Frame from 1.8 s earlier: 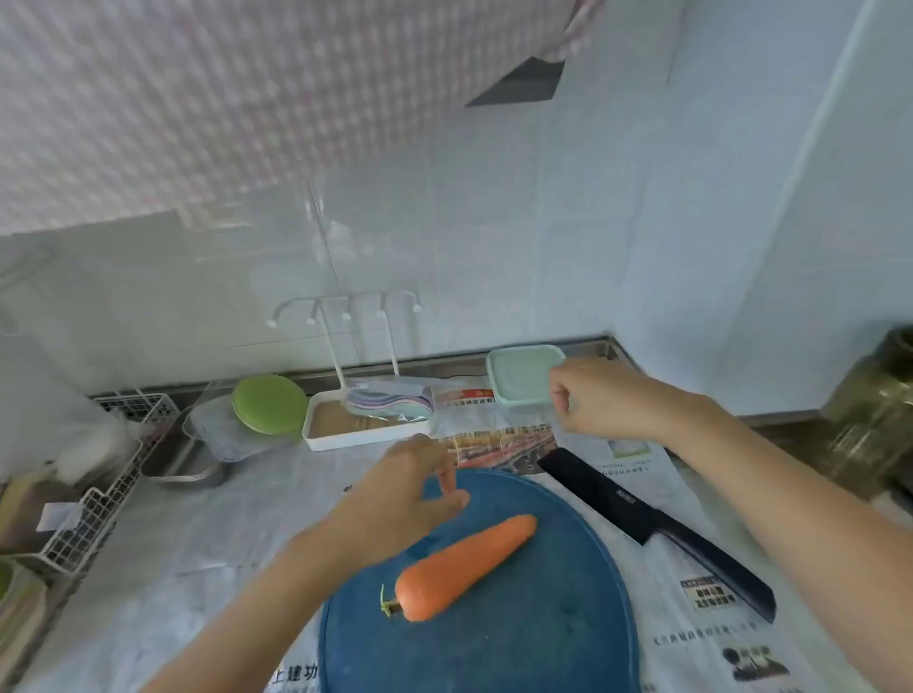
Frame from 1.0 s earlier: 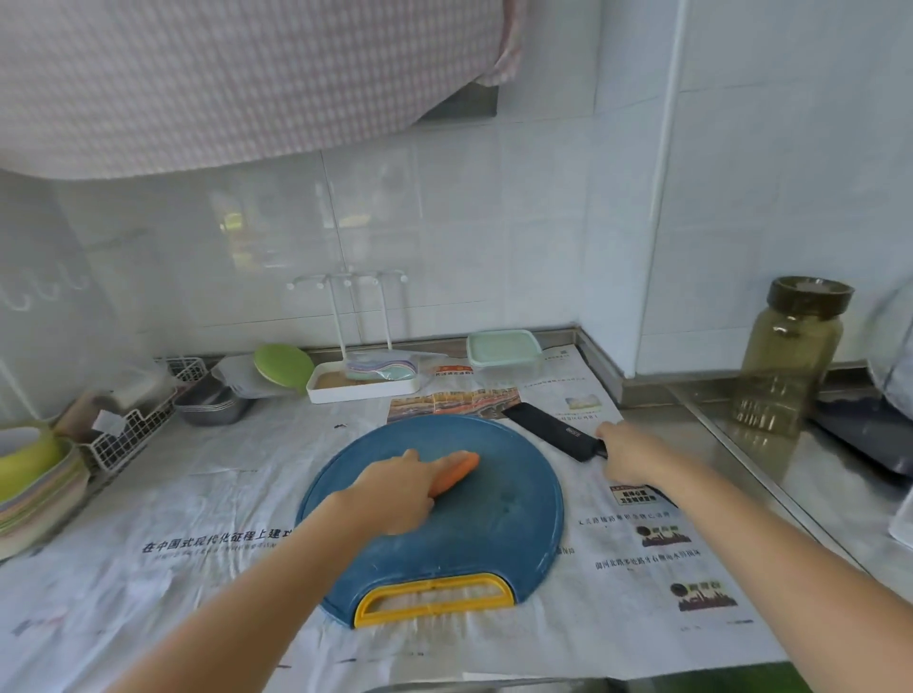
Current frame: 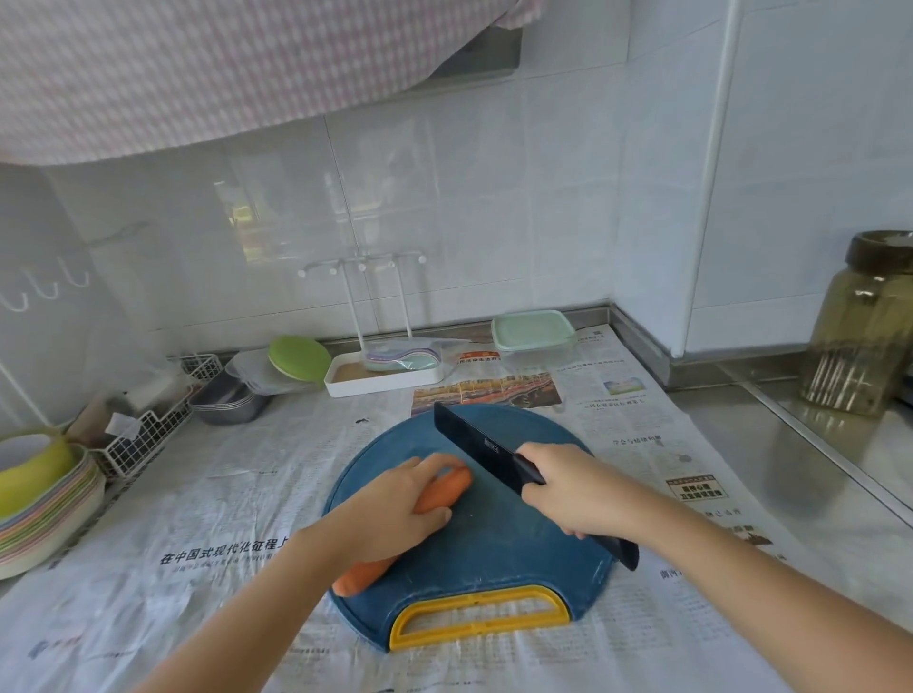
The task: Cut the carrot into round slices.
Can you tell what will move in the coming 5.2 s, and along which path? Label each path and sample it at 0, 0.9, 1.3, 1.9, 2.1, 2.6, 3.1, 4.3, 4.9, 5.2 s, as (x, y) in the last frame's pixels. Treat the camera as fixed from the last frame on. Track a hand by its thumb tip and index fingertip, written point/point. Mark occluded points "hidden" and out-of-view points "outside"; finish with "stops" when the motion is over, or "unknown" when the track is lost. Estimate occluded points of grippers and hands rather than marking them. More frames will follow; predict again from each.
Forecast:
black kitchen knife: (521, 476) (507, 481) (507, 484) (499, 498) (497, 487) (503, 486) (502, 483) (496, 485) stops
right hand: (523, 479)/(517, 483) (504, 480)/(514, 490) (502, 483)/(505, 486) (499, 496)/(499, 497) (500, 485)/(508, 493) (503, 483)/(512, 489) (505, 484)/(509, 484) (499, 484)/(498, 481) (504, 492)/(501, 489) (501, 496)/(498, 489)

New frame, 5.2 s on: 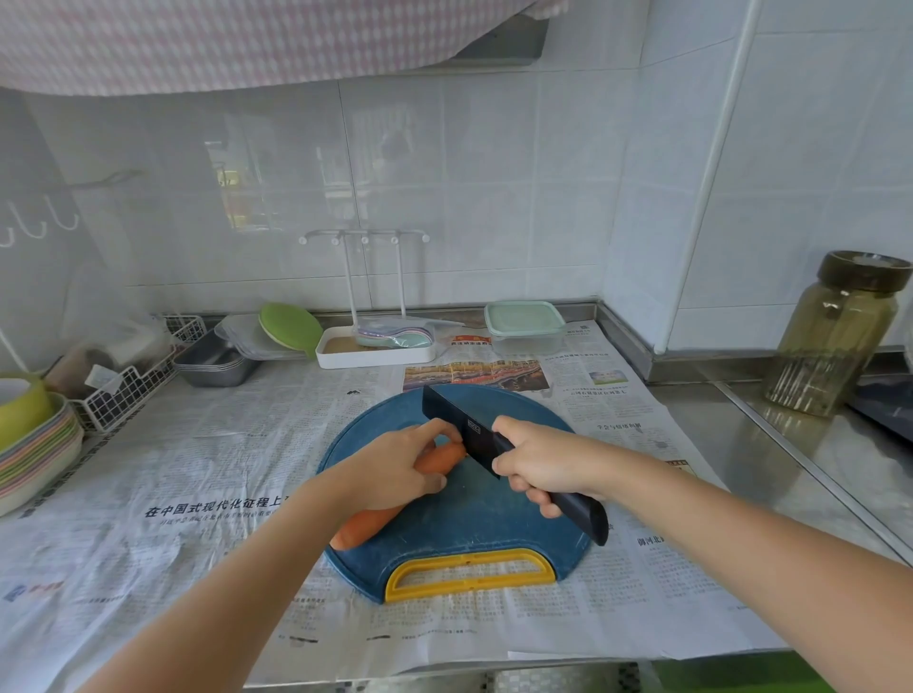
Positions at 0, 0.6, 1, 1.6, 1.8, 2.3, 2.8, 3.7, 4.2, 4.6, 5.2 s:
right hand: (498, 466)/(496, 458) (495, 455)/(489, 447) (501, 460)/(493, 450) (494, 468)/(479, 451) (490, 478)/(475, 460) (491, 462)/(481, 454) (493, 456)/(489, 453) (498, 456)/(494, 451) (497, 468)/(491, 457) (494, 472)/(480, 455) (488, 475)/(485, 462)

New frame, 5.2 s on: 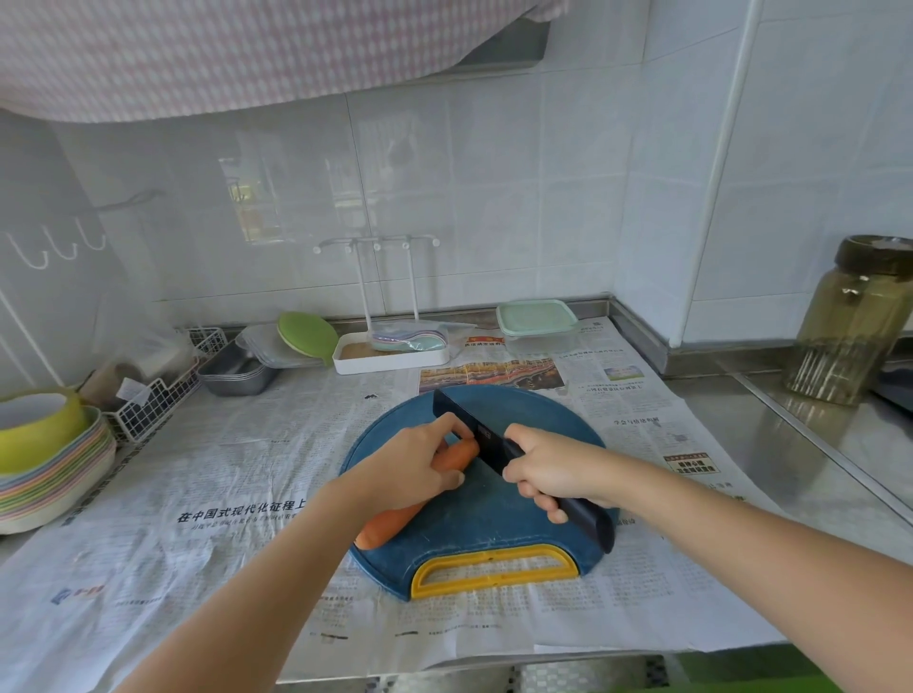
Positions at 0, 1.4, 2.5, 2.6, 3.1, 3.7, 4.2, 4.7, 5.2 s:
black kitchen knife: (509, 457) (515, 445) (497, 440) (498, 435) (499, 438) (504, 452) (501, 456) (504, 438) (504, 440)
right hand: (507, 473)/(503, 459) (511, 457)/(505, 449) (497, 457)/(493, 450) (498, 451)/(496, 445) (500, 453)/(500, 445) (497, 468)/(486, 449) (499, 470)/(486, 446) (503, 454)/(499, 447) (502, 454)/(490, 441)

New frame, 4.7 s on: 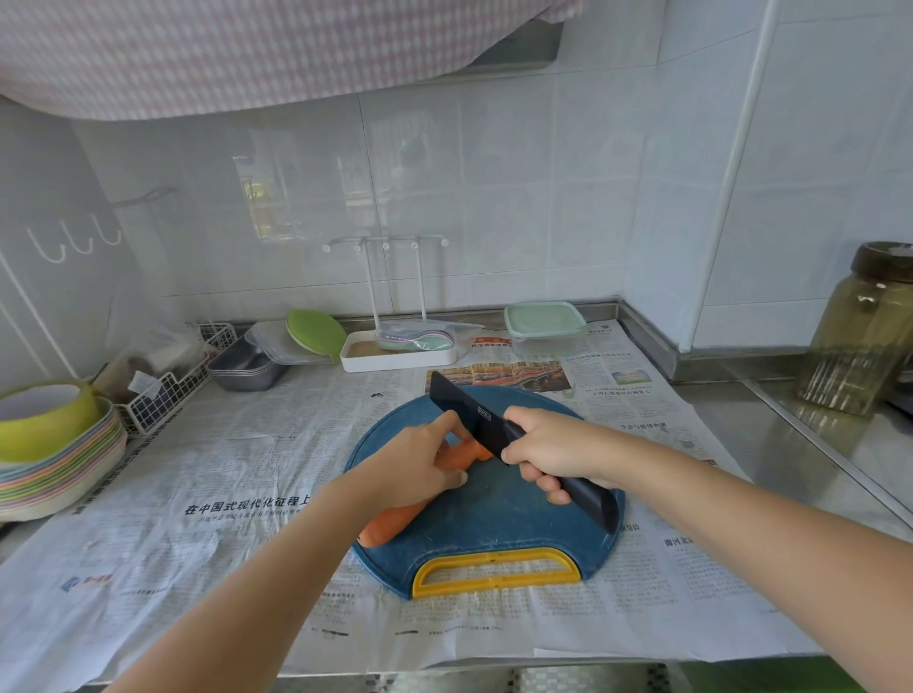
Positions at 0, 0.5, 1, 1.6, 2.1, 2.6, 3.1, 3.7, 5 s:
orange carrot: (418, 494) (417, 494) (417, 495) (417, 493) (416, 494) (416, 494) (417, 494) (418, 494) (406, 508)
black kitchen knife: (508, 440) (509, 442) (507, 451) (501, 463) (504, 452) (510, 447) (511, 446) (512, 444) (498, 482)
left hand: (468, 473)/(470, 433) (469, 472)/(469, 434) (469, 471)/(473, 437) (468, 470)/(470, 436) (467, 471)/(470, 437) (469, 469)/(469, 434) (468, 471)/(466, 436) (468, 472)/(466, 437) (460, 488)/(464, 453)
right hand: (507, 456)/(503, 449) (506, 456)/(494, 443) (504, 466)/(489, 446) (501, 481)/(486, 450) (505, 468)/(497, 458) (511, 462)/(507, 455) (514, 460)/(510, 452) (511, 456)/(497, 446) (500, 503)/(484, 467)

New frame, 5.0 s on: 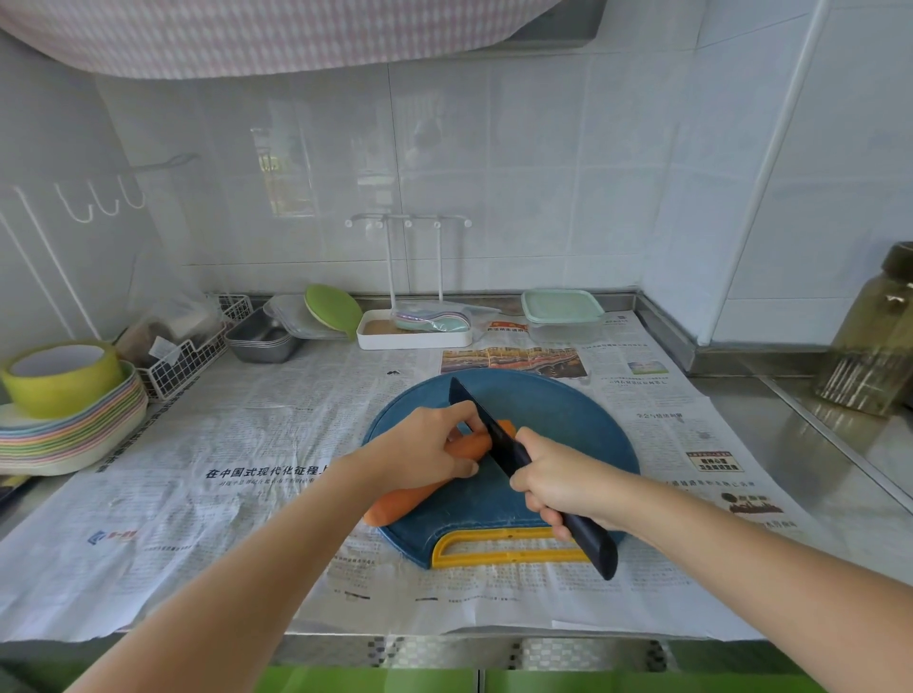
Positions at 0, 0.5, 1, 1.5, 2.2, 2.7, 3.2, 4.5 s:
orange carrot: (425, 481) (426, 481) (443, 468) stops
black kitchen knife: (516, 462) (527, 453) (540, 439) (546, 432) (547, 435) (544, 438) (534, 454) (538, 434)
left hand: (480, 465)/(484, 431) (467, 472)/(489, 422) (484, 456)/(501, 410) (482, 458)/(499, 413) stops
right hand: (518, 481)/(502, 447) (532, 474)/(522, 458) (536, 451)/(526, 427) (541, 447)/(531, 435) (545, 448)/(536, 439) (538, 448)/(522, 417) (530, 469)/(520, 444) (532, 449)/(528, 442)

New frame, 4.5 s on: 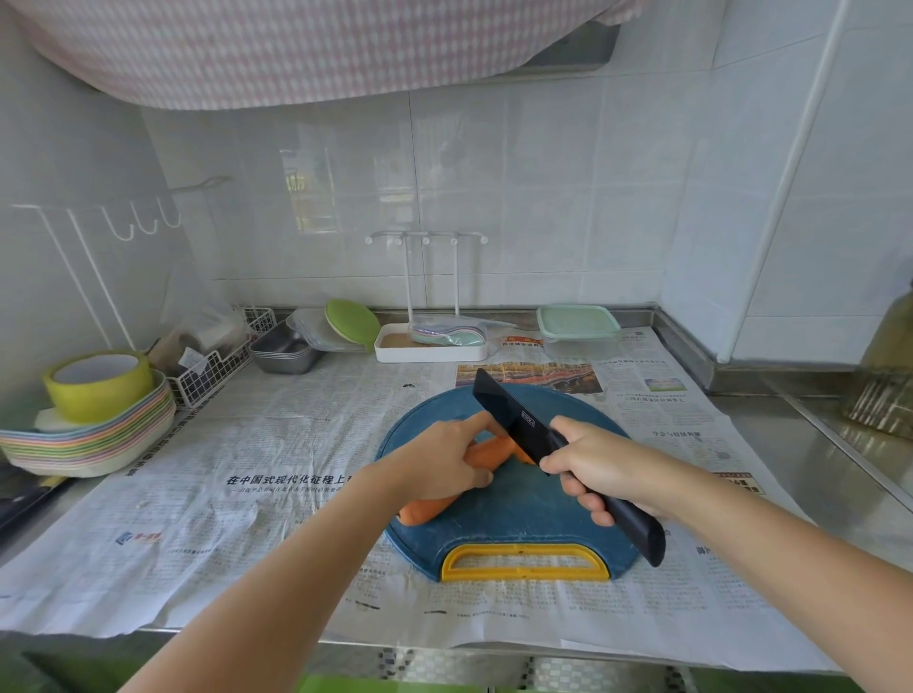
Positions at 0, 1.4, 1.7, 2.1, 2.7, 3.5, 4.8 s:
right hand: (544, 465)/(539, 457) (545, 465)/(536, 448) (547, 468)/(536, 450) (547, 470)/(534, 452) (541, 475)/(530, 437) (533, 474)/(528, 431) (543, 461)/(534, 451)

